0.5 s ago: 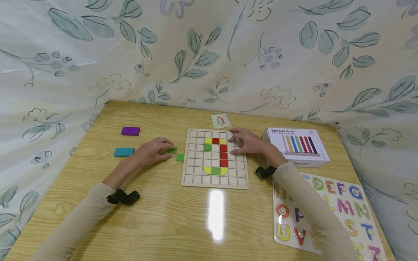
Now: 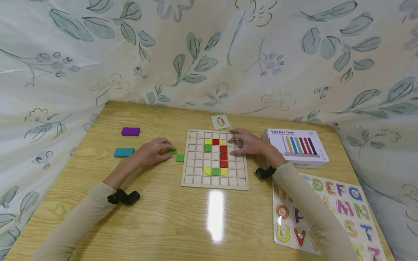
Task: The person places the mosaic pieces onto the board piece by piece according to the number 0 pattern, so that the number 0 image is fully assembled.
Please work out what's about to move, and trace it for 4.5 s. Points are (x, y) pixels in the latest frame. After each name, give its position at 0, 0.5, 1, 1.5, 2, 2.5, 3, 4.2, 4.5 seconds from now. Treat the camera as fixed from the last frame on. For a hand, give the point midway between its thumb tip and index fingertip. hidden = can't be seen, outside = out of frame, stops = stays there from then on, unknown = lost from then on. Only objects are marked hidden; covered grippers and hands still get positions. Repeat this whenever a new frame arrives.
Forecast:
green square tile: (172, 152) (182, 148) (204, 154) (209, 155) stops
left hand: (174, 154) (181, 153) (205, 157) (210, 158) (211, 159) (211, 158) (210, 159) (181, 160) (182, 160)

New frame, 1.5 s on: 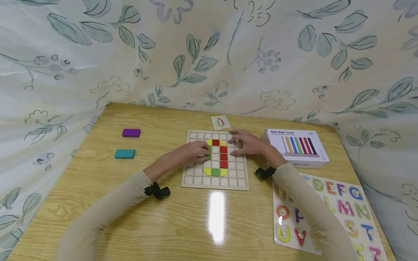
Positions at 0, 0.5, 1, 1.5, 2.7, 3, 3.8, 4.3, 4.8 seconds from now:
green square tile: (180, 158) (180, 158) (180, 158) (180, 158) (180, 158) (180, 159) (181, 157) (205, 164) (208, 163)
left hand: (210, 158) (211, 159) (211, 159) (210, 159) (181, 161) (182, 161) (184, 159) (207, 165) (208, 166)

